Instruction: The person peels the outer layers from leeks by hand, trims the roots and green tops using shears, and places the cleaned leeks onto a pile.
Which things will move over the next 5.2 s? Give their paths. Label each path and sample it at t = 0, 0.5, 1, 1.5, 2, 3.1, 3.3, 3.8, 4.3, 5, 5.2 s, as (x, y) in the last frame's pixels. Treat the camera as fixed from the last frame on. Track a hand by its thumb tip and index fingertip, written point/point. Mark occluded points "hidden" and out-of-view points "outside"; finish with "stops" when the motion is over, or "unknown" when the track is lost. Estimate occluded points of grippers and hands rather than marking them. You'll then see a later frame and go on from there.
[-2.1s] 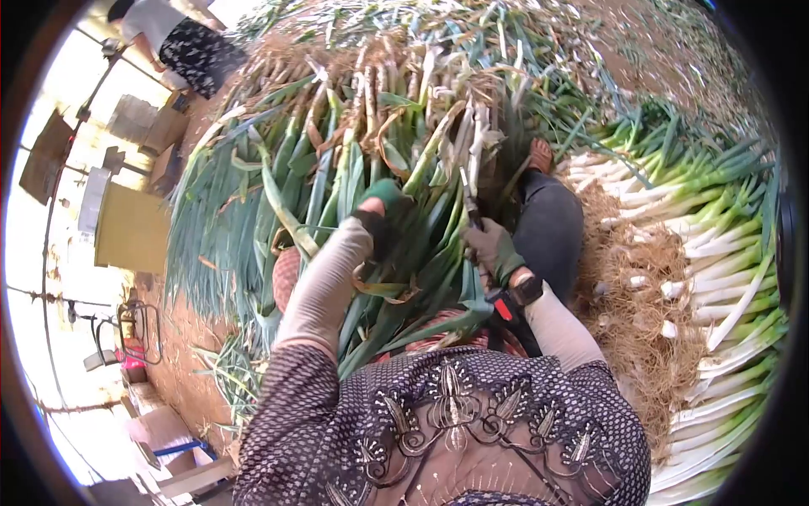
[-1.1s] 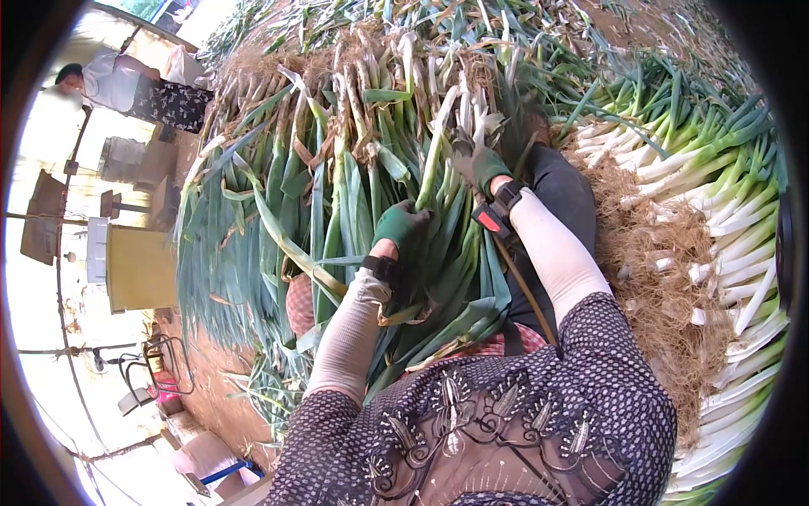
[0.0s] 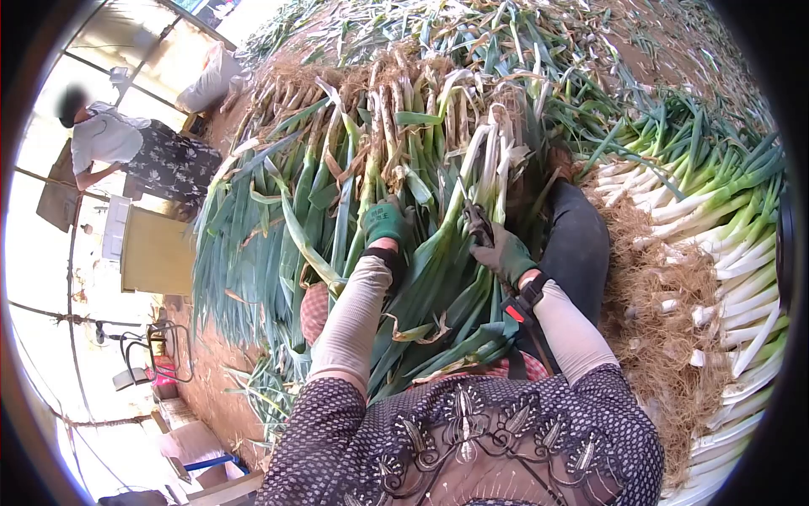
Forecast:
left hand: (408, 210)/(393, 205) (386, 213)/(357, 204) (389, 223)/(367, 219) stops

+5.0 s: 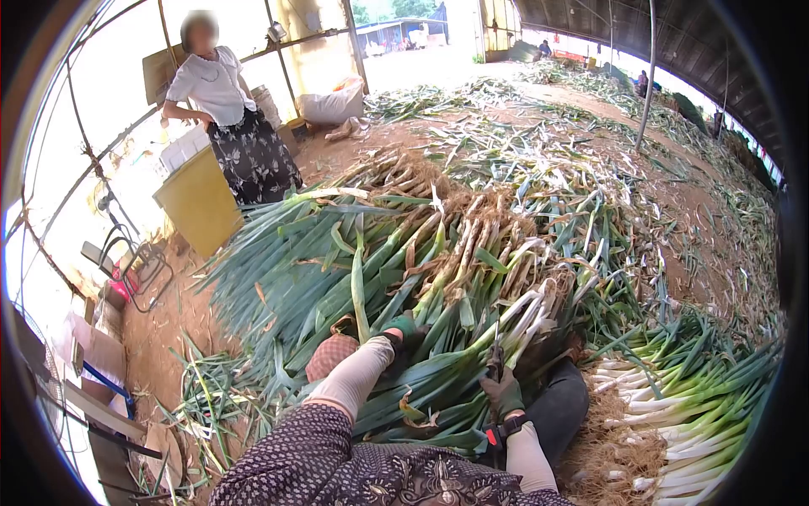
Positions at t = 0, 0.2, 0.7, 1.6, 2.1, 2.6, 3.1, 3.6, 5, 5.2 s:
metal trimming tool with hose: (496, 359) (495, 358) (496, 358) (495, 360) (492, 363) (495, 374) (496, 373) (496, 372) (499, 368) (487, 373)
thick leek with broad leaves: (420, 310) (419, 310) (421, 310) (420, 310) (412, 297) (340, 130) (234, 40) (440, 336) (462, 318) (465, 326)
left hand: (430, 327)/(409, 315) (430, 328)/(409, 314) (430, 327)/(408, 314) (425, 321)/(409, 331) (417, 311)/(413, 310) (340, 174)/(336, 145) (217, 113)/(221, 49) (437, 359)/(422, 345) (459, 336)/(444, 329) (463, 341)/(446, 337)
right hand: (482, 380)/(493, 369) (481, 379)/(494, 368) (482, 379)/(495, 369) (479, 385)/(506, 368) (477, 392)/(505, 374) (482, 395)/(510, 378) (482, 394)/(513, 376) (482, 396)/(513, 377) (487, 385)/(497, 376) (477, 399)/(485, 384)

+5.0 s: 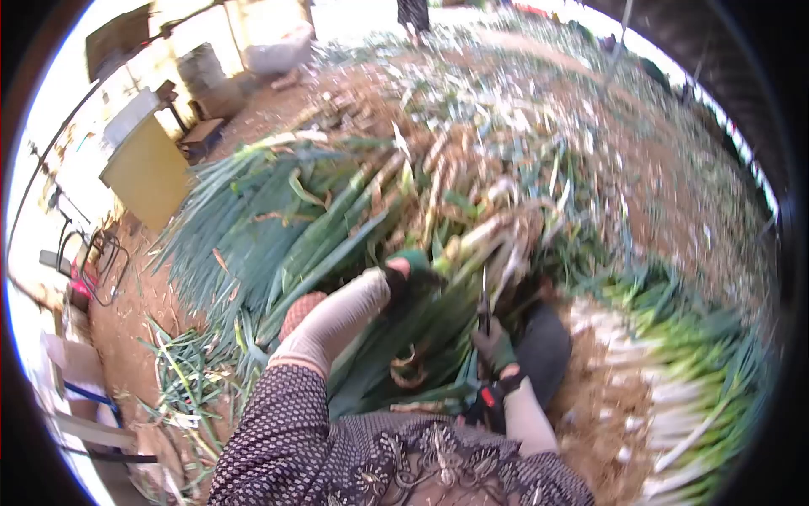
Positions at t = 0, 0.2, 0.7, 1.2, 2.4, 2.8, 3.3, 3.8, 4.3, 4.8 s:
metal trimming tool with hose: (484, 314) (476, 321) (478, 325) (490, 291) (487, 326) (488, 326) (499, 313) (496, 320) (491, 312) (502, 259)
thick leek with broad leaves: (442, 263) (445, 272) (448, 277) (458, 279) (447, 279) (447, 279) (447, 279) hidden hidden hidden
leek with yellowish sheath: hidden (426, 243) (426, 243) (426, 243) (425, 243) (401, 215) (384, 111) (468, 273) stops
left hand: (441, 283)/(423, 276) (446, 288)/(426, 284) (447, 294)/(432, 289) (458, 295)/(448, 290) (430, 253)/(411, 257) (408, 225)/(407, 224) (392, 129)/(386, 132) (464, 296)/(454, 297) (469, 303)/(453, 293) (471, 300)/(450, 291)
right hand: (474, 332)/(482, 322) (469, 349)/(475, 332) (473, 355)/(474, 338) (481, 307)/(486, 310) (479, 347)/(484, 332) (478, 346)/(485, 331) (489, 330)/(487, 326) (487, 344)/(488, 343) (483, 328)/(485, 330) (492, 267)/(494, 277)

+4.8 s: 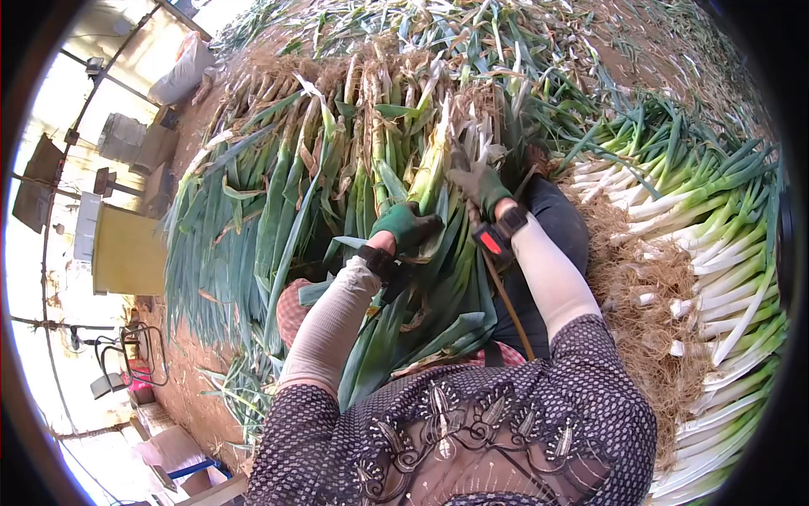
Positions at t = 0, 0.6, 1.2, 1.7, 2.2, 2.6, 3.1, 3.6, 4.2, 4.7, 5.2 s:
metal trimming tool with hose: (459, 158) (476, 220) (466, 213) (465, 149) (468, 185) (477, 207) (479, 201) (477, 204) (465, 226) (456, 252) (444, 197)
long leek with dry leaf: (360, 183) (360, 183) (360, 183) (360, 183) (360, 183) (362, 184) (350, 189) (142, 124) (360, 184) (411, 202) (419, 202)
left hand: (438, 221)/(415, 218) (431, 198)/(428, 218) (436, 209)/(432, 226) (437, 214)/(438, 229) (444, 239)/(424, 250) (389, 204)/(372, 206) (372, 210)/(369, 205) (155, 128)/(142, 111) (339, 195)/(344, 188) (412, 221)/(396, 226) (423, 216)/(399, 216)
right hand: (450, 173)/(461, 181) (469, 246)/(478, 244) (461, 238)/(472, 235) (453, 161)/(468, 158) (465, 202)/(472, 199) (471, 228)/(478, 221) (473, 226)/(483, 217) (470, 226)/(483, 216) (458, 243)/(463, 248) (459, 289)/(459, 279) (437, 219)/(447, 224)

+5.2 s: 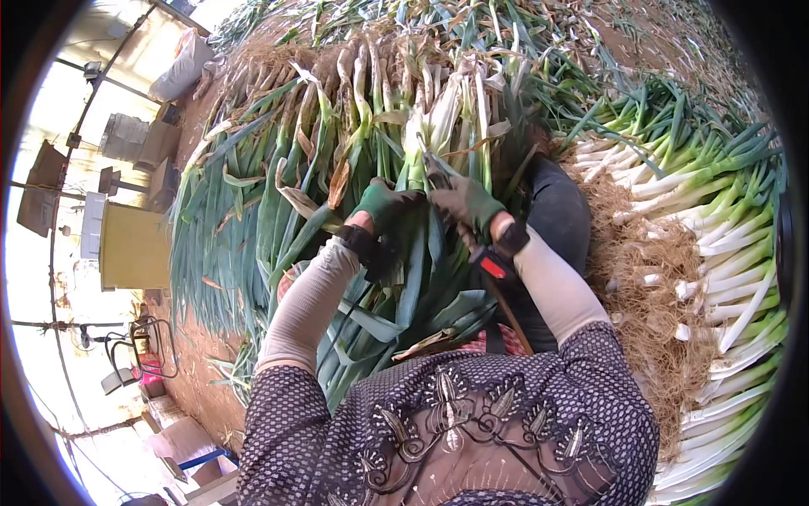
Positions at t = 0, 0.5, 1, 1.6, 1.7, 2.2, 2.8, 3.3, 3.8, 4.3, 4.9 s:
metal trimming tool with hose: (439, 175) (431, 143) (444, 210) (502, 178) hidden hidden hidden hidden hidden hidden hidden
leek with yellowish sheath: (439, 137) (439, 137) (439, 137) (439, 137) (439, 137) (439, 137) (439, 137) (426, 176) (408, 190) (336, 222) (309, 226)
long leek with dry leaf: (413, 180) (415, 182) (390, 186) (377, 160) (340, 156) (309, 168) (364, 193) (251, 169) (203, 209) (260, 185) (315, 180)
left hand: (418, 194)/(396, 195) (424, 196)/(415, 202) (369, 187)/(370, 192) (388, 176)/(385, 170) (347, 174)/(349, 166) (321, 177)/(323, 171) (371, 209)/(370, 206) (264, 193)/(267, 186) (219, 217)/(219, 210) (277, 191)/(281, 188) (346, 195)/(344, 183)
right hand: (432, 196)/(444, 202) (425, 156)/(437, 169) (449, 238)/(455, 239) (500, 189)/(513, 171) (494, 181)/(505, 165) (450, 155)/(446, 154) (388, 207)/(398, 208) (390, 201)/(421, 190) (415, 197)/(409, 196) (363, 215)/(367, 199) (320, 292)/(332, 227)

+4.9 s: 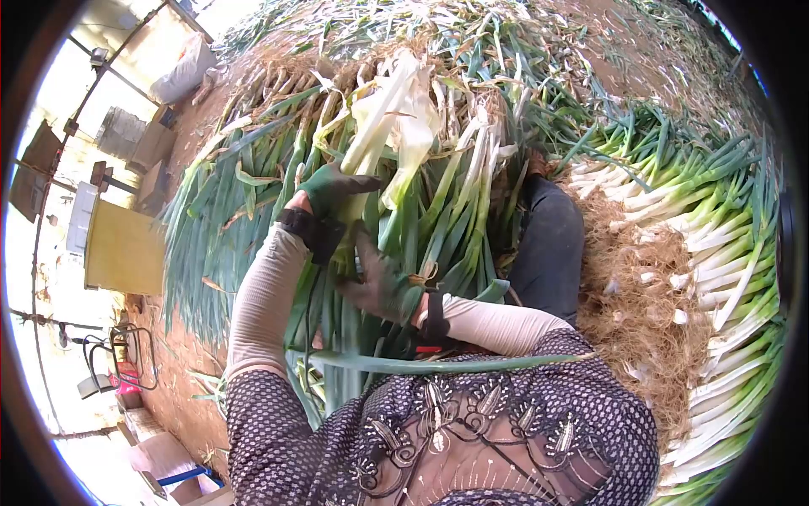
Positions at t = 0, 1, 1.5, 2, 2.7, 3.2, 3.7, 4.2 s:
leek with yellowish sheath: (367, 190) (308, 239) (315, 257) (319, 246) (341, 275) (331, 259) (300, 250) (420, 222)
long leek with dry leaf: (353, 164) (307, 246) (313, 263) (324, 256) (351, 274) (330, 273) (295, 267) (369, 215)
pale leek skin with green leaf: hidden (420, 184) (595, 47) (503, 168) hidden hidden hidden hidden
small white leek peel: hidden hidden hidden hidden (386, 130) (472, 55) (442, 262) hidden
left hand: (378, 185)/(371, 177) (323, 303)/(345, 264) (329, 299)/(339, 279) (339, 281)/(348, 275) (370, 305)/(375, 286) (347, 315)/(360, 293) (321, 307)/(329, 284) (368, 282)/(382, 264)
right hand: (344, 280)/(361, 215) (415, 120)/(393, 109) (593, 20)/(582, 24) (504, 137)/(489, 131) (379, 178)/(363, 169) (466, 82)/(464, 85) (471, 230)/(460, 225) (378, 177)/(355, 168)

